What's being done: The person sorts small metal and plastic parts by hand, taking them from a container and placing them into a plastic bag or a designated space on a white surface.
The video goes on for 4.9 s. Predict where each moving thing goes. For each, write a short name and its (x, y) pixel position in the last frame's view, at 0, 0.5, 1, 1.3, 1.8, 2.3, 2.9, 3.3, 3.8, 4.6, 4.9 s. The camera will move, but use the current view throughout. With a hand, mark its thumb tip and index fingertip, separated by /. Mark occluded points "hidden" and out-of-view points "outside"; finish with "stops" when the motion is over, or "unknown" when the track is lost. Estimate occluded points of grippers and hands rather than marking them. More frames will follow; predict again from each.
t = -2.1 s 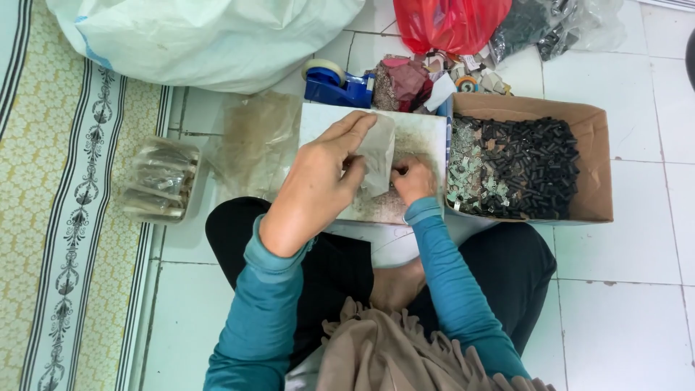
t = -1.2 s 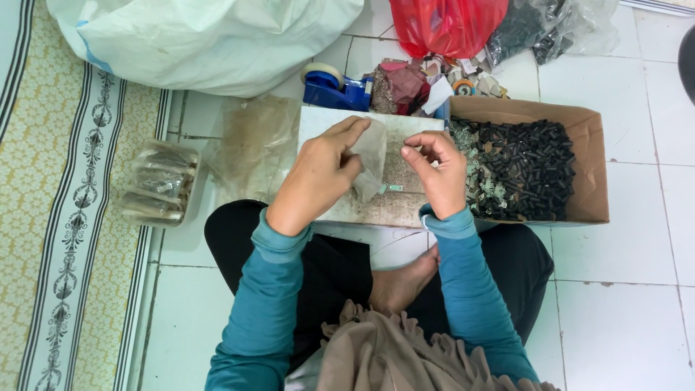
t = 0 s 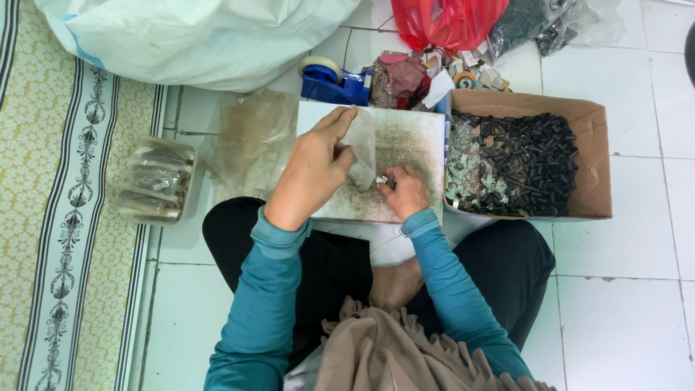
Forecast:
clear plastic bag for metal parts: (361, 150) (365, 161) (379, 153) (367, 151) (367, 136) (376, 139) (383, 100) (375, 171) (375, 192) (379, 176) (378, 176)
small shiny metal clip: (382, 180) (379, 190) (357, 158) hidden hidden hidden hidden hidden hidden hidden hidden
left hand: (345, 146)/(353, 107) (353, 157)/(362, 122) (370, 154)/(379, 115) (360, 153)/(366, 110) (292, 136)/(296, 112) (357, 161)/(350, 130) (365, 110)/(363, 105) (346, 183)/(357, 167) (355, 185)/(381, 170) (372, 190)/(379, 152) (374, 185)/(377, 147)
right hand: (379, 186)/(387, 175) (384, 181)/(388, 177) (401, 139)/(407, 131) (372, 183)/(404, 112) (382, 136)/(370, 129) (381, 144)/(377, 136) (384, 98)/(384, 90) (376, 202)/(370, 197) (382, 200)/(378, 174) (375, 184)/(383, 146) (376, 182)/(380, 145)

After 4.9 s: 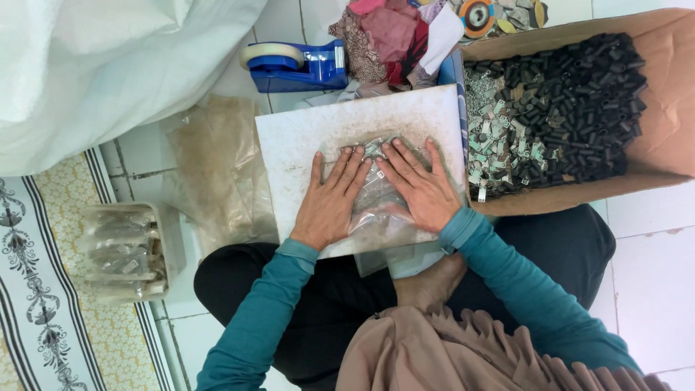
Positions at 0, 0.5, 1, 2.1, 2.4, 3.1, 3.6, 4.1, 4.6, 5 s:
clear plastic bag for metal parts: (380, 200) (379, 199) (381, 204) (384, 213) (383, 215) (384, 219) (379, 202) (372, 192) (375, 194) (369, 190)
left hand: (378, 210)/(372, 159) (368, 207)/(377, 174) (368, 208)/(380, 193) (375, 227)/(379, 200) (374, 228)/(378, 191) (375, 240)/(382, 211) (364, 233)/(365, 208) (352, 225)/(329, 194) (345, 227)/(335, 198) (343, 229)/(346, 207)
right hand: (379, 207)/(375, 159) (387, 201)/(374, 178) (391, 208)/(381, 193) (387, 209)/(384, 194) (394, 220)/(383, 200) (394, 230)/(390, 223) (395, 224)/(394, 208) (390, 197)/(399, 198) (402, 200)/(411, 171) (398, 203)/(388, 195)

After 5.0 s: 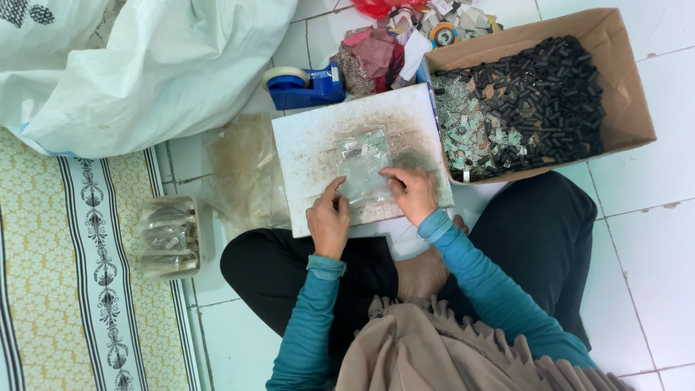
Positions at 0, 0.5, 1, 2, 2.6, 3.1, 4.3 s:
left hand: (342, 200)/(343, 180) (388, 204)/(373, 169) (384, 208)/(370, 170) (365, 199)/(360, 191) (356, 176)/(354, 176) (356, 170)/(353, 169) (353, 177)/(357, 168)

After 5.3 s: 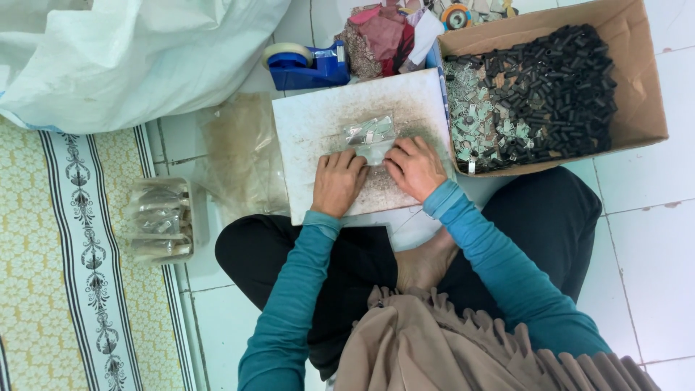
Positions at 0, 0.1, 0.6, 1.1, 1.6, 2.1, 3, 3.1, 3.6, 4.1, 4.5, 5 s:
left hand: (367, 166)/(363, 161) (366, 162)/(362, 159) (356, 165)/(351, 163) (352, 161)/(343, 164) (348, 164)/(339, 164) (352, 167)/(355, 161) (347, 162)/(351, 157) (347, 163)/(351, 159) (354, 165)/(357, 160) (355, 165)/(352, 162) (349, 162)/(345, 162) (354, 161)/(355, 159)
right hand: (386, 160)/(387, 157) (384, 165)/(385, 154) (390, 154)/(393, 154) (390, 156)/(397, 154) (391, 157)/(398, 151) (383, 160)/(384, 156) (392, 152)/(390, 151) (392, 153)/(389, 150) (390, 158)/(388, 154) (392, 153)/(398, 150) (390, 153)/(395, 145) (391, 156)/(391, 151)

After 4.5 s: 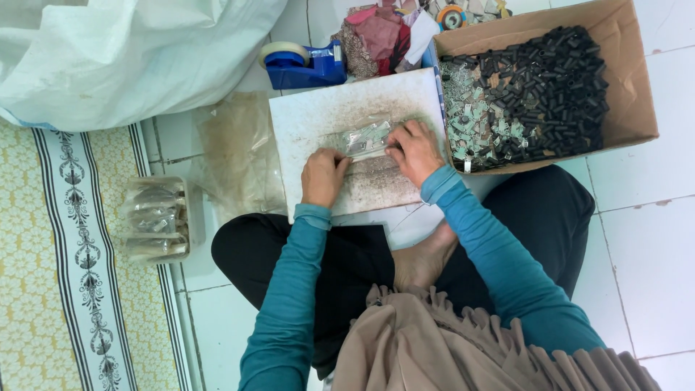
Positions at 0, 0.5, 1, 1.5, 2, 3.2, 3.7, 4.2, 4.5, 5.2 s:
strip of clear tape: hidden hidden hidden hidden hidden (322, 56) (336, 54) (345, 43) (351, 36) (388, 132)
left hand: (346, 161)/(342, 161) (352, 160)/(352, 158) (354, 159)/(350, 157) (346, 159)/(342, 153) (374, 171)/(371, 152) (371, 176)/(369, 152) (370, 176)/(369, 152) (371, 176)/(369, 154) (372, 174)/(370, 155) (373, 169)/(372, 151)
right hand: (387, 152)/(392, 144) (388, 155)/(388, 151) (388, 148)/(391, 145) (386, 150)/(391, 149) (384, 147)/(390, 144) (326, 58)/(327, 54) (345, 48)/(346, 52) (358, 70)/(364, 62) (356, 31)/(357, 36) (410, 122)/(380, 136)

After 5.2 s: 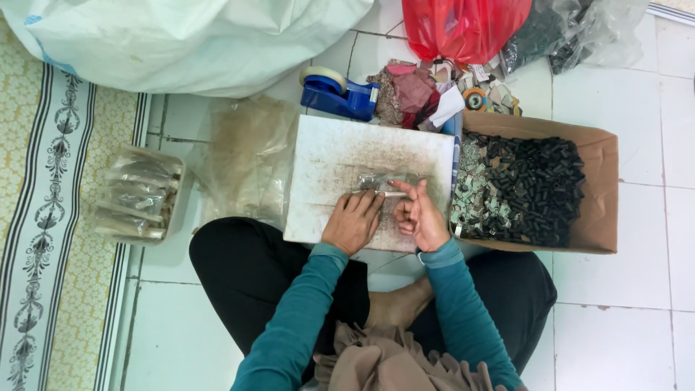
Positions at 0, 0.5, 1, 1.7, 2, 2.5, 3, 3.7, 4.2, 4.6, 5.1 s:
clear plastic bag for metal parts: (384, 185) (383, 186) (383, 186) (383, 186) (383, 184) (295, 215) (181, 239) (132, 214) stops
strip of clear tape: (403, 182) (400, 186) (390, 188) hidden hidden hidden hidden hidden hidden hidden hidden
left hand: (379, 211)/(384, 195) (379, 213)/(385, 194) (381, 214)/(385, 198) (379, 213)/(384, 196) (383, 213)/(383, 200) (311, 215)/(314, 226) (192, 245)/(181, 236) (147, 227)/(117, 220) (262, 202)/(264, 182) (350, 186)/(361, 172) (344, 181)/(352, 167)
right hand: (427, 180)/(393, 182) (422, 185)/(390, 186) (396, 188)/(389, 185) (393, 179)/(406, 172) (402, 186)/(409, 180) (314, 237)/(311, 231) (215, 243)/(201, 243) (192, 228)/(179, 211) (296, 199)/(288, 186) (411, 123)/(413, 115) (408, 102)/(413, 101)

